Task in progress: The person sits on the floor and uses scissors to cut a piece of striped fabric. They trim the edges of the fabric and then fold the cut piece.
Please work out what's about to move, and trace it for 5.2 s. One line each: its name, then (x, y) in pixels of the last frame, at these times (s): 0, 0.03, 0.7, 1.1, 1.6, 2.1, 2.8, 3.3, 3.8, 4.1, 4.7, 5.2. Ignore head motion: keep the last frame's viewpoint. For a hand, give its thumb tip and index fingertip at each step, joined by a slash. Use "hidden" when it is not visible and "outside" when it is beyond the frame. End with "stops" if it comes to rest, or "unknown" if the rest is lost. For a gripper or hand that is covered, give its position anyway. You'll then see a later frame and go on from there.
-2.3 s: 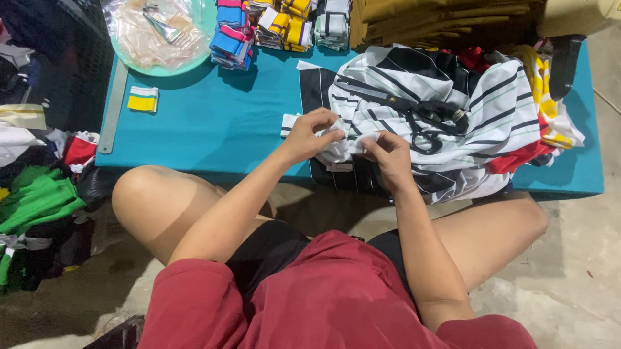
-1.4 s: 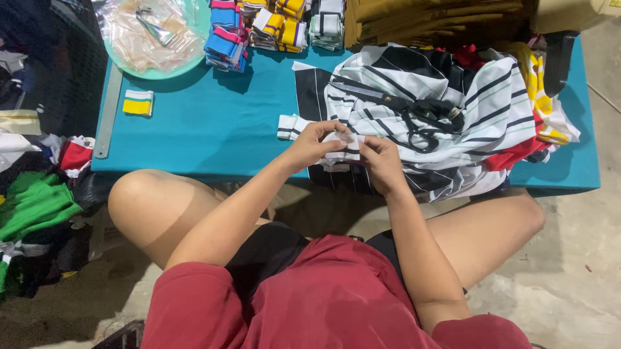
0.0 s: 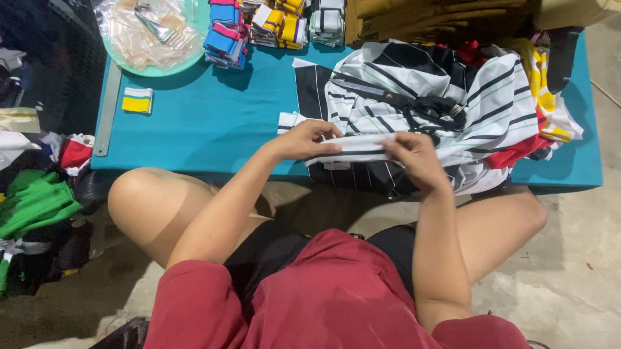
white fabric strip with black stripes: (357, 147) (359, 147) (376, 134) (385, 135) (345, 119) (316, 113) (316, 113) (329, 122) (346, 131) (345, 145) (354, 145) (357, 144)
left hand: (339, 149)/(341, 142) (337, 150)/(337, 147) (316, 127)/(316, 134) (297, 121)/(289, 123) (255, 91)/(245, 73) (216, 83)/(213, 72) (231, 74)/(223, 55) (268, 99)/(264, 90) (305, 103)/(300, 103) (323, 106)/(316, 107) (355, 133)/(346, 129) (354, 132)/(359, 131)
right hand: (382, 144)/(384, 154) (388, 143)/(389, 151) (463, 124)/(463, 134) (481, 137)/(483, 147) (441, 132)/(439, 140) (418, 128)/(417, 135) (407, 109)/(408, 113) (387, 127)/(389, 128) (397, 122)/(397, 128) (380, 125)/(378, 131) (363, 131)/(360, 140) (362, 127)/(359, 140)

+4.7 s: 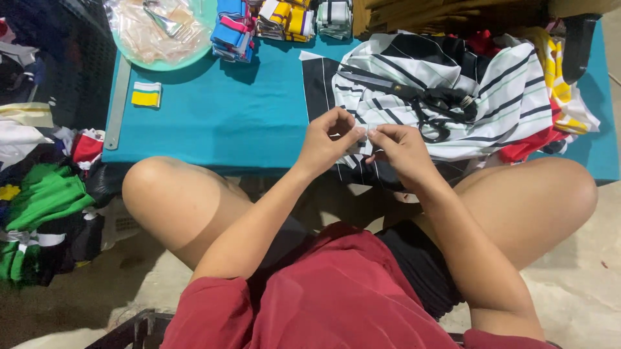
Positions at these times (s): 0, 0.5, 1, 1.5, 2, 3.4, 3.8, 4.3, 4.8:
white fabric strip with black stripes: (361, 143) (364, 142) (362, 139) (364, 140) (353, 126) (360, 142) (354, 142) (358, 139) (361, 141)
left hand: (362, 130)/(353, 127) (361, 129)/(366, 129) (358, 136)/(361, 110) (343, 147)/(344, 143) (312, 116)/(309, 104) (359, 149)/(359, 113) (341, 134)/(333, 114) (344, 133)/(344, 125) (346, 141)/(344, 135)
right hand: (370, 129)/(367, 138) (369, 125)/(366, 138) (370, 141)/(369, 148) (394, 132)/(391, 140) (401, 130)/(398, 124) (368, 131)/(364, 142) (369, 132)/(368, 138) (379, 134)/(377, 137) (378, 137)/(377, 135)

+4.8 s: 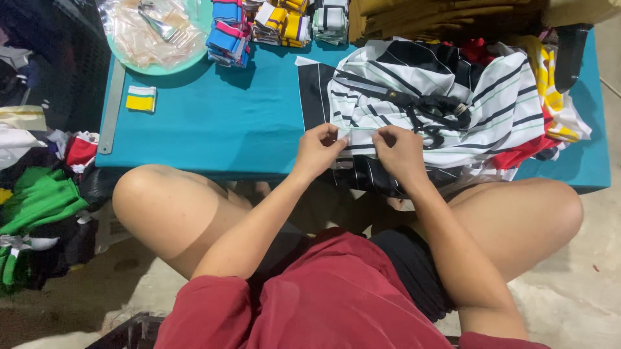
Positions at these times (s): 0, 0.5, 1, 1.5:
left hand: (344, 141)/(341, 136) (342, 147)/(354, 136) (355, 140)/(353, 140) (345, 148)/(345, 137)
right hand: (376, 137)/(374, 135) (356, 145)/(362, 141) (360, 144)/(365, 134) (348, 145)/(347, 138)

